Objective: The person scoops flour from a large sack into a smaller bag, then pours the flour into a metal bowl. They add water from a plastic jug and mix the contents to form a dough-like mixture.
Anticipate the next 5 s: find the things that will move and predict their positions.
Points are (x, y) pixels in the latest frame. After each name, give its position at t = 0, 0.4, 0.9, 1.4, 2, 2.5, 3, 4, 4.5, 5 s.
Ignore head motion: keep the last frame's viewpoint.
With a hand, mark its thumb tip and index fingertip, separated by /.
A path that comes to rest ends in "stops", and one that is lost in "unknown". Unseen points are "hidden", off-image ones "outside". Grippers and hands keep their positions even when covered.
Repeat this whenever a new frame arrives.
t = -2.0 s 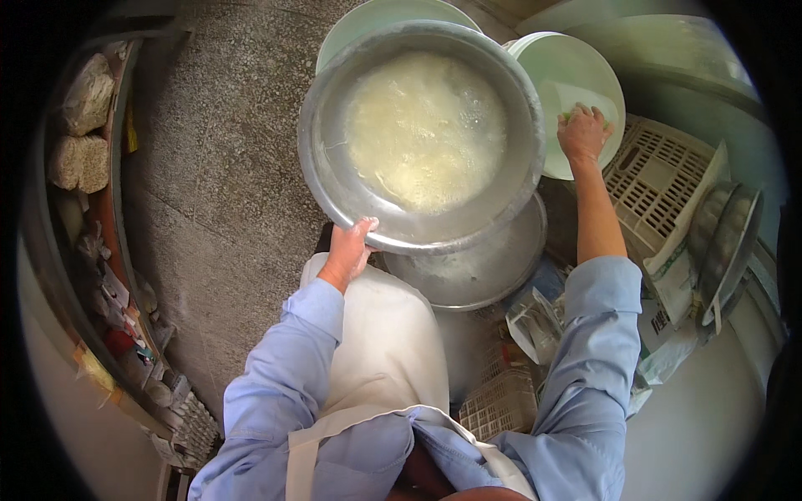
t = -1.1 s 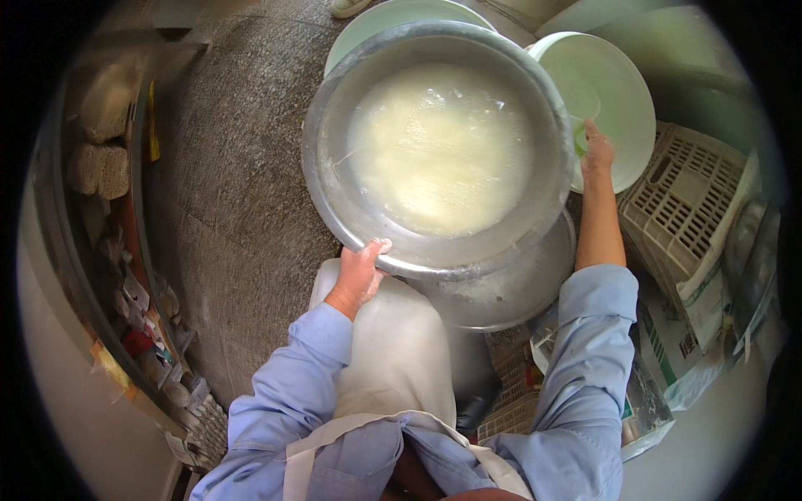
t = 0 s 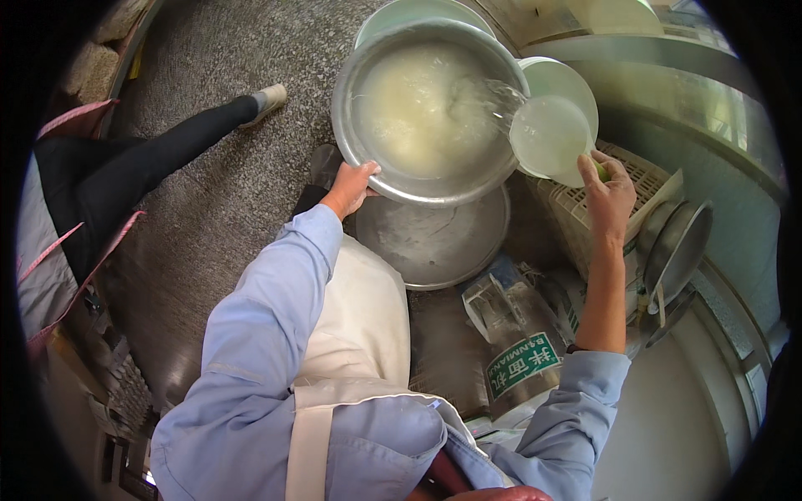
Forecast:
translucent plastic jug with green handle: (551, 139) (542, 129) (558, 120) (563, 105) (547, 127) (552, 122) (557, 116) (558, 122) (548, 114) (583, 117)
right hand: (584, 158)/(593, 159) (560, 149)/(576, 147) (528, 162)/(533, 158) (587, 139)/(594, 136) (525, 135)/(534, 129) (515, 129)/(526, 129) (577, 147)/(572, 146) (538, 161)/(546, 166) (543, 159)/(558, 165) (568, 141)/(561, 138)

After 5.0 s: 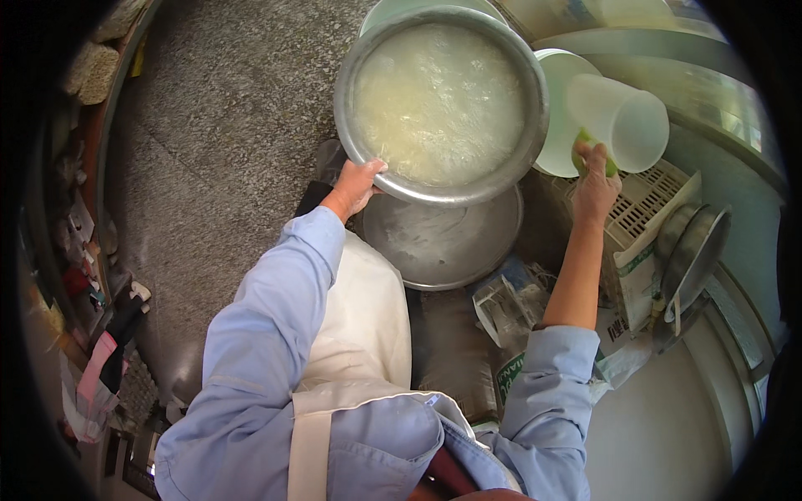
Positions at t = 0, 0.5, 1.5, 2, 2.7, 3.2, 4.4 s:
large metal basin of cloudy liquid: (441, 106) (442, 104) (376, 294) (432, 471) outside (472, 481) (493, 461)
translucent plastic jug with green handle: (617, 121) (591, 90) (582, 371) (474, 492) outside outside (437, 488)
left hand: (385, 163)/(386, 156) (385, 163)/(384, 153) (209, 307)/(208, 272) (267, 400)/(281, 375) (442, 482)/(446, 475) (495, 465)/(496, 455) (516, 445)/(515, 431)
right hand: (599, 148)/(590, 144) (559, 105)/(558, 105) (521, 376)/(511, 369) (449, 493)/(443, 486) outside (422, 496)/(421, 489) (444, 480)/(443, 473)

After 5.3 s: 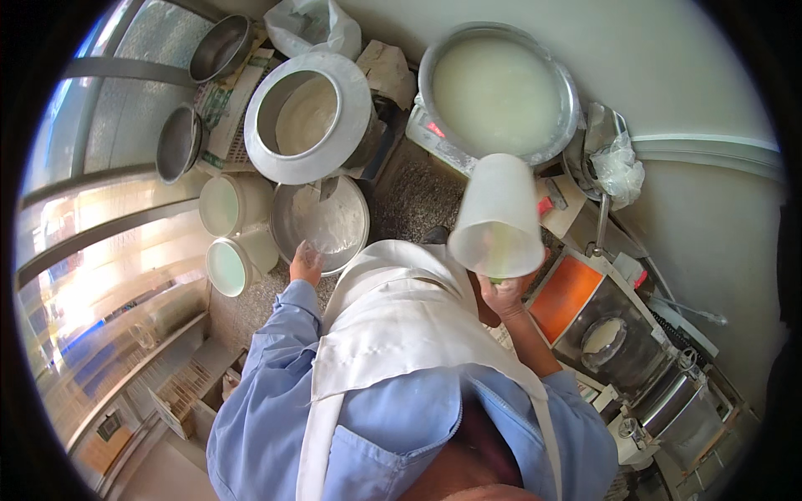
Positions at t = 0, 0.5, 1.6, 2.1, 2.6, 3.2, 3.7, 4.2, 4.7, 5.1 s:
translucent plastic jug with green handle: (499, 219) (387, 223) (268, 268) (267, 294) (274, 298) (257, 295) (253, 287) (256, 274) (259, 248) (239, 272)
left hand: (319, 256)/(305, 243) (313, 308)/(306, 302) (293, 286)/(296, 279) (287, 299)/(290, 295) (292, 303)/(297, 298) (281, 305)/(283, 299) (283, 299)/(286, 295) (293, 290)/(294, 282) (301, 273)/(301, 265) (282, 288)/(280, 279)
right hand: (480, 267)/(482, 253) (398, 254)/(410, 252) (436, 227)/(447, 216) (479, 205)/(481, 192) (480, 204)/(481, 191) (471, 243)/(469, 239) (467, 243)/(467, 236) (447, 220)/(453, 215) (295, 281)/(307, 273) (276, 307)/(279, 280)

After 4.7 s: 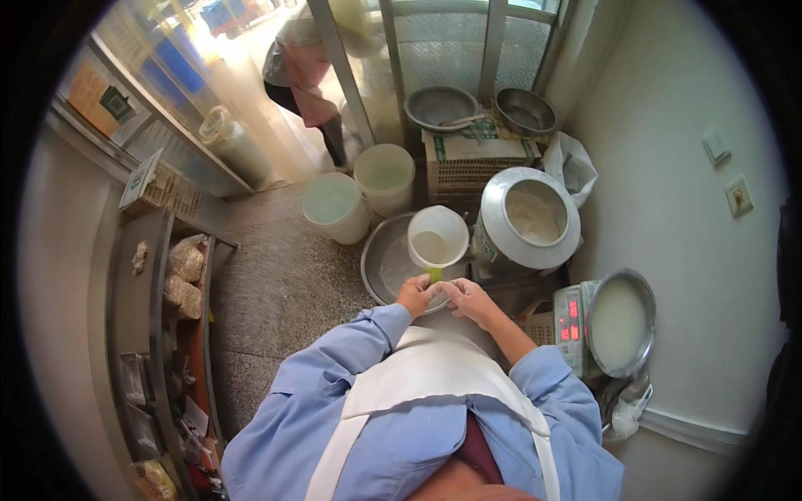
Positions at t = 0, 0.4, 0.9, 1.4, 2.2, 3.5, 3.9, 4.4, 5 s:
translucent plastic jug with green handle: (437, 238) (418, 229) (437, 238) (501, 296) (524, 359) (535, 352) stops
left hand: (440, 286)/(441, 282) (423, 276)/(427, 271) (428, 291)/(429, 282) (360, 301)/(361, 303) (320, 320)/(321, 320) (345, 335)/(344, 336) (344, 340)/(343, 338) stops
right hand: (445, 286)/(446, 291) (419, 282)/(431, 271) (420, 275)/(419, 276) (490, 326)/(494, 324) (526, 368)/(518, 379) (541, 360)/(533, 370) (540, 358)/(535, 366) stops

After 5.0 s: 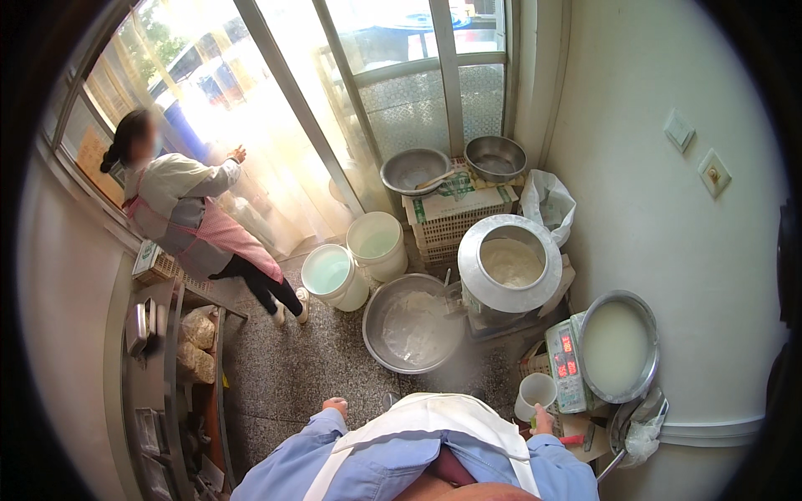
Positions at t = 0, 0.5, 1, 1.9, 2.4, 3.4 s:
translucent plastic jug with green handle: (535, 396) (529, 391) (524, 395) (523, 397) (520, 390) (382, 309)
left hand: (345, 404)/(345, 399) (331, 396)/(331, 394) (323, 387)/(325, 386) (329, 391)/(330, 390) (332, 416)/(332, 405) (340, 455)/(340, 446)
right hand: (536, 404)/(536, 410) (531, 404)/(528, 408) (525, 410)/(524, 419) (527, 412)/(524, 420) (529, 402)/(527, 412) (403, 311)/(408, 319)

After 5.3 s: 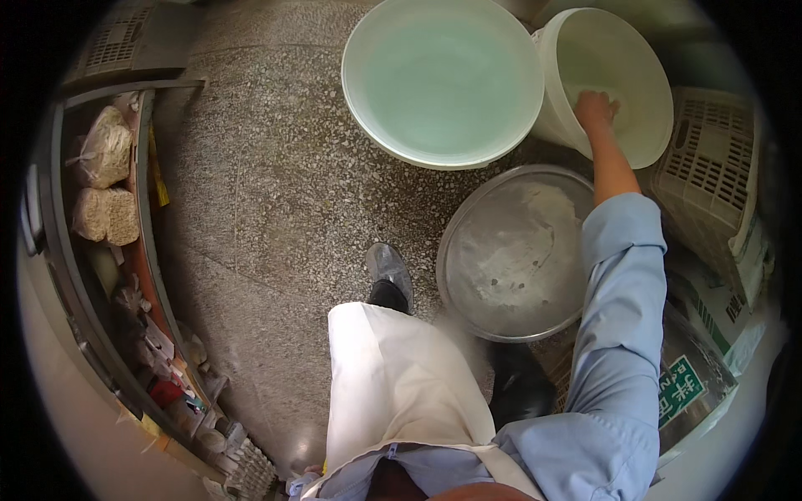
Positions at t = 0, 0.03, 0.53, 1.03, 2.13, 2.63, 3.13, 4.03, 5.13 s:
translucent plastic jug with green handle: (586, 96) (589, 95) (602, 64) hidden hidden outside outside outside (615, 500)
left hand: (324, 455)/(328, 459) (324, 455)/(328, 458) (324, 445)/(328, 449) (320, 422)/(324, 427) (334, 353)/(335, 352) (342, 343)/(340, 336) (338, 358)/(336, 350) (331, 374)/(327, 361) (351, 406)/(350, 391)
right hand: (583, 109)/(584, 107) (581, 106)/(584, 104) (639, 74)/(631, 83) unknown

